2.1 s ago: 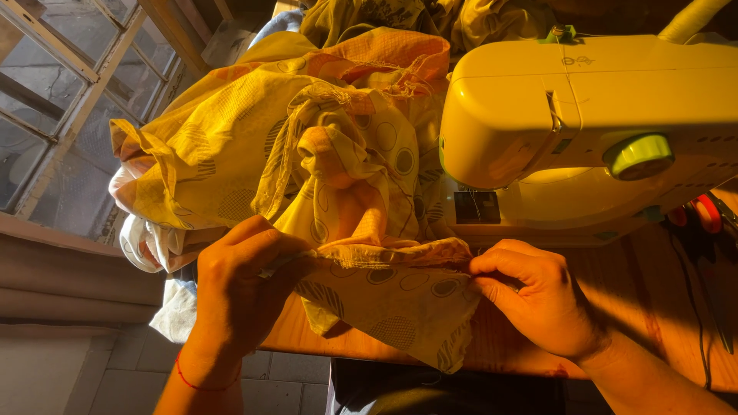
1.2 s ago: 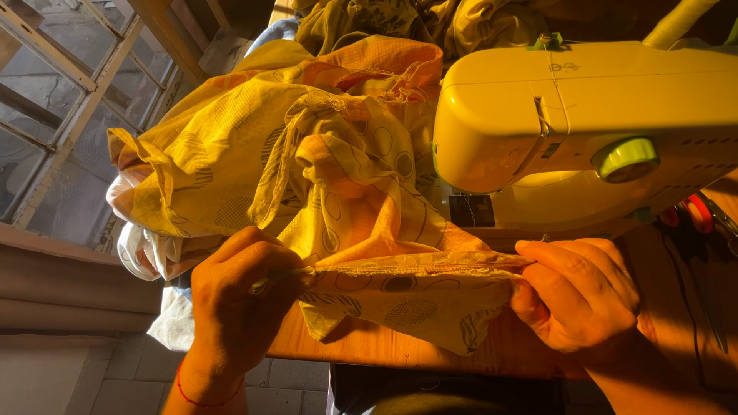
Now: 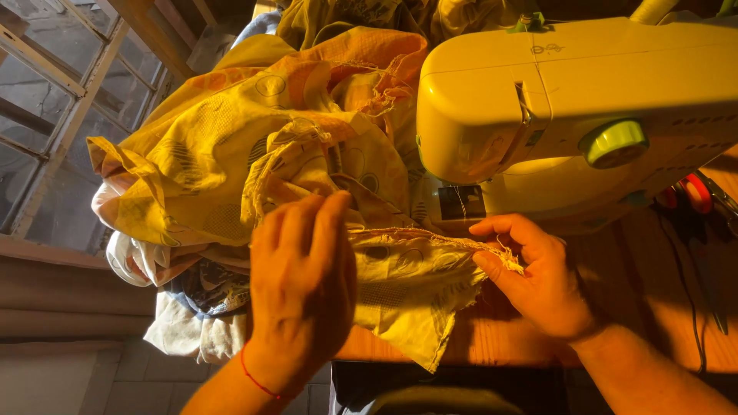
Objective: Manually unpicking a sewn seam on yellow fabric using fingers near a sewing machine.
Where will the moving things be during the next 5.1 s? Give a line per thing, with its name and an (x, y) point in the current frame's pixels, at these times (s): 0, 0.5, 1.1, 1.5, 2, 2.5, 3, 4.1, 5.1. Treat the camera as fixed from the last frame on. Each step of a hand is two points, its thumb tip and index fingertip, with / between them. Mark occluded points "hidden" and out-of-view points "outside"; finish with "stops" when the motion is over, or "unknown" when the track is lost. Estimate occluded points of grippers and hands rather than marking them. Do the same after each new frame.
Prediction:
left hand: (346, 237)/(351, 215) (456, 250)/(459, 255) (467, 261)/(461, 259) (464, 243)/(462, 248) (457, 247)/(464, 258) (470, 264)/(461, 253) (463, 261)/(463, 246) (458, 255)/(455, 250) (451, 231)/(450, 236)
right hand: (479, 256)/(476, 233) (472, 282)/(480, 253) (482, 256)/(478, 239) (470, 269)/(472, 236) (470, 254)/(464, 255) (478, 243)/(471, 249) (474, 260)/(472, 238) (475, 257)/(479, 233) (462, 254)/(459, 249)

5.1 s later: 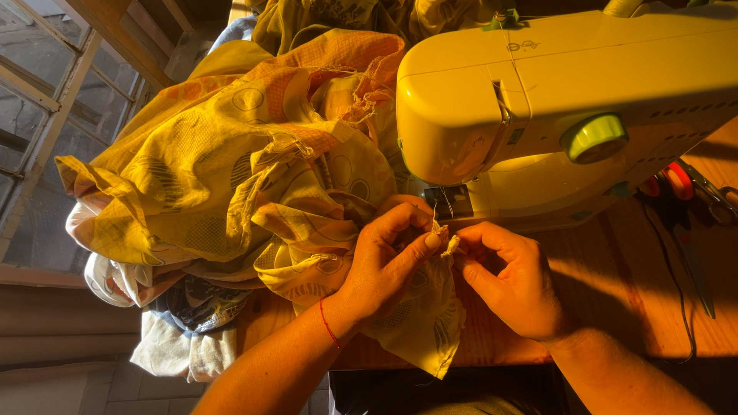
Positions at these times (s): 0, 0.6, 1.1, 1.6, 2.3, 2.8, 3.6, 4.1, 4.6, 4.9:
left hand: (441, 231)/(440, 236) (439, 232)/(435, 236) (417, 218)/(417, 223) (427, 230)/(427, 231) (435, 272)/(451, 263) (440, 285)/(447, 284) (437, 246)/(430, 250) (434, 233)/(428, 238) (437, 288)/(450, 282) (433, 285)/(444, 280)
right hand: (454, 253)/(450, 248) (453, 252)/(453, 255) (470, 247)/(465, 255) (476, 250)/(472, 256) (491, 259)/(483, 250) (502, 254)/(485, 247) (478, 262)/(472, 250) (463, 265)/(462, 270) (501, 247)/(487, 243) (501, 254)/(499, 256)

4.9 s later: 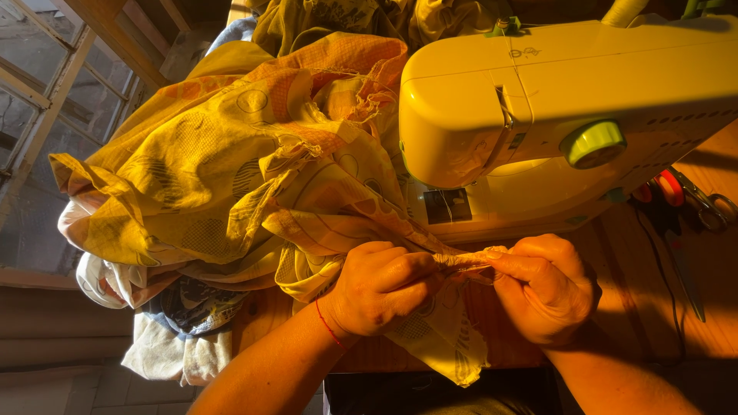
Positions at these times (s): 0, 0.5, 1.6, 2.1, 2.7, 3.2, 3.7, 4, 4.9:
left hand: (433, 285)/(444, 281) (434, 279)/(436, 279) (439, 272)/(458, 260) (439, 277)/(454, 270) (443, 284)/(452, 272) (443, 288)/(459, 277) (442, 282)/(458, 272) (439, 278)/(452, 269) (441, 245)/(442, 244)
right hand: (499, 256)/(497, 257) (485, 258)/(486, 256) (482, 253)/(483, 264) (484, 251)/(485, 254) (460, 287)/(463, 281) (476, 279)/(468, 274) (472, 273)/(468, 264) (455, 279)/(464, 280) (447, 248)/(464, 257)

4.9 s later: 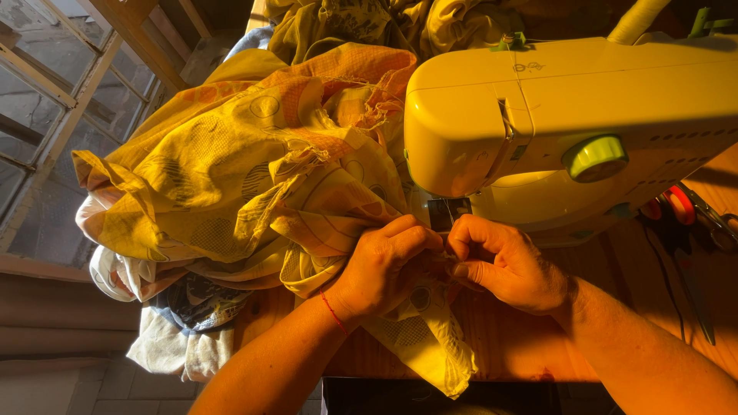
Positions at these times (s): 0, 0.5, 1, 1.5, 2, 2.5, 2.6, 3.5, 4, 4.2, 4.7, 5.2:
left hand: (442, 253)/(442, 252) (449, 274)/(453, 273) (444, 276)/(441, 282) (443, 278)/(438, 289) (444, 279)/(436, 283) (450, 265)/(451, 254) (450, 263)/(450, 252) (441, 259)/(445, 255) (441, 258)/(444, 249) (443, 254)/(450, 241) (446, 263)/(454, 265) (441, 259)/(448, 259)
right hand: (448, 256)/(464, 266) (469, 256)/(461, 272) (458, 267)/(455, 274) (458, 271)/(459, 269) (453, 271)/(456, 277) (455, 259)/(457, 266) (453, 258)/(455, 266) (447, 268)/(448, 276) (448, 264)/(450, 274) (456, 262)/(460, 271) (462, 254)/(464, 268) (456, 256)/(446, 257)

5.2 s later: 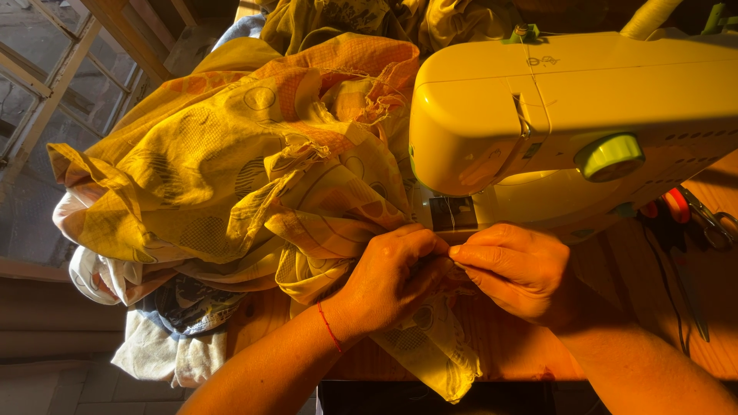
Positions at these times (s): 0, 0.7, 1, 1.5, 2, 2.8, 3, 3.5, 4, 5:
left hand: (444, 258)/(451, 257) (455, 273)/(449, 264) (440, 263)/(461, 263) (449, 262)/(448, 257) (445, 265)/(453, 257) (443, 247)/(438, 243) (433, 236)/(427, 238) (421, 225)/(403, 243) (447, 255)/(447, 238) (442, 257)/(447, 267)
right hand: (461, 255)/(451, 256) (503, 233)/(500, 228) (504, 232)/(494, 225) (471, 253)/(474, 238) (458, 264)/(462, 249) (455, 250)/(453, 273) (459, 242)/(460, 273) (463, 261)/(462, 271) (464, 256)/(459, 259) (458, 268)/(463, 282)

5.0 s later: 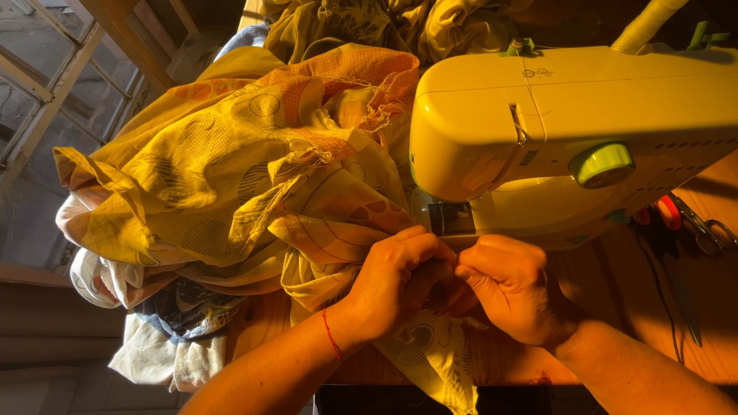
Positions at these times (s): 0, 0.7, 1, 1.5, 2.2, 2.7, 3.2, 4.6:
left hand: (439, 261)/(444, 272) (438, 248)/(441, 248) (441, 249)/(435, 251) (441, 262)/(442, 268) (437, 245)/(432, 260) (445, 261)/(444, 259) (439, 263)/(450, 266) (442, 269)/(446, 272)
right hand: (455, 272)/(460, 287) (453, 259)/(447, 245) (457, 248)/(450, 264) (453, 265)/(452, 275) (466, 258)/(454, 252) (460, 263)/(458, 263) (467, 280)/(467, 280) (462, 286)/(471, 283)

